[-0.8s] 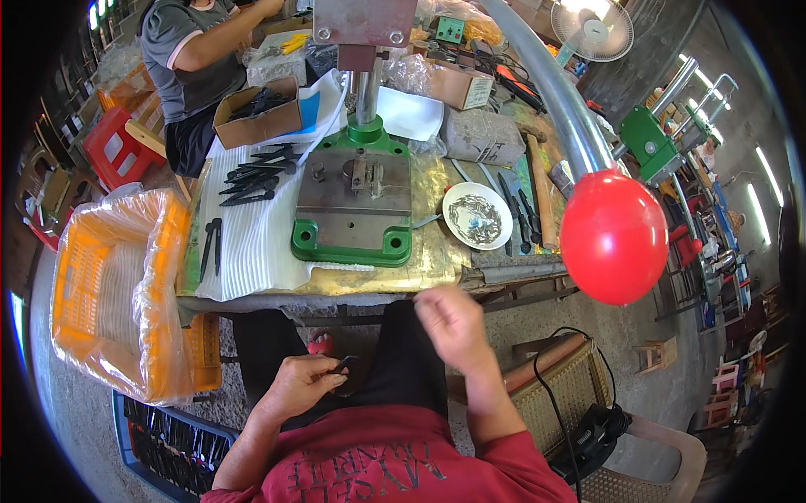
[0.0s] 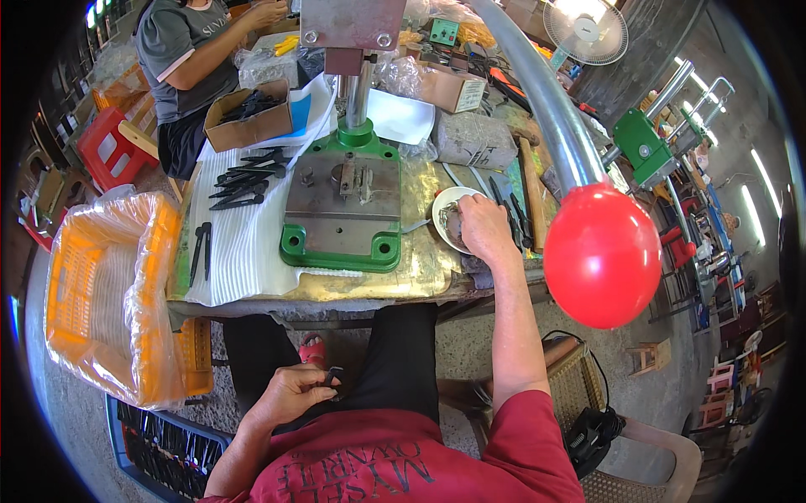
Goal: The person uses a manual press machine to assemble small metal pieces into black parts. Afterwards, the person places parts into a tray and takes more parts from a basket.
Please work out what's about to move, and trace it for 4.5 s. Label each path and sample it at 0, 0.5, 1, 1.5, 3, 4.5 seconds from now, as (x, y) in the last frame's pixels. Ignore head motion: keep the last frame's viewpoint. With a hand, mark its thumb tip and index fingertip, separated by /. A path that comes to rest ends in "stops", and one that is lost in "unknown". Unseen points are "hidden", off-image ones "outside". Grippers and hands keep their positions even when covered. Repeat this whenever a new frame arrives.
long black plastic part: (330, 376) (330, 375) (329, 374) (330, 373) (356, 319) (341, 327)
small metal piece: hidden hidden hidden (477, 201) (380, 304) hidden
left hand: (335, 393)/(335, 382) (334, 392)/(335, 383) (334, 391)/(333, 383) (335, 388)/(336, 381) (362, 331)/(357, 318) (340, 336)/(337, 325)
right hand: (467, 213)/(468, 209) (470, 217)/(471, 212) (472, 213)/(473, 210) (483, 202)/(481, 199) (387, 311)/(395, 291) (360, 325)/(359, 316)

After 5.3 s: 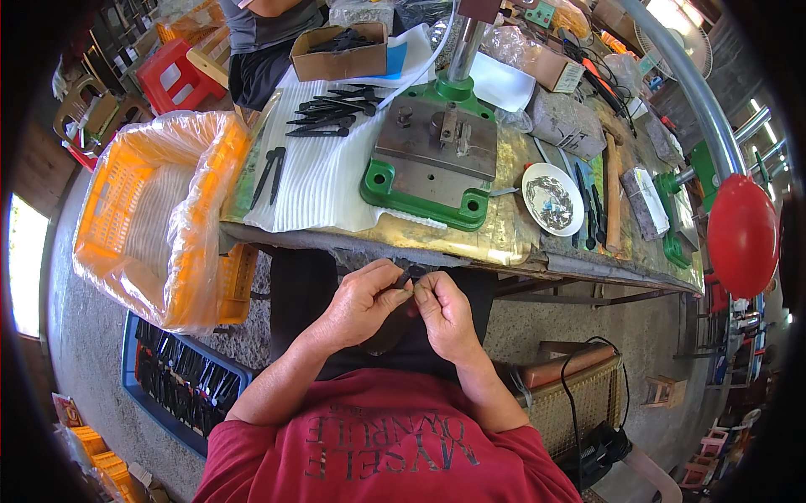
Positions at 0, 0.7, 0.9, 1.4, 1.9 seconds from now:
long black plastic part: (403, 275) (370, 262) (369, 261) (368, 262) (370, 273)
left hand: (407, 291)/(402, 287) (373, 262)/(380, 253) (374, 262)/(380, 252) (376, 267)/(382, 257) (390, 280)/(394, 271)

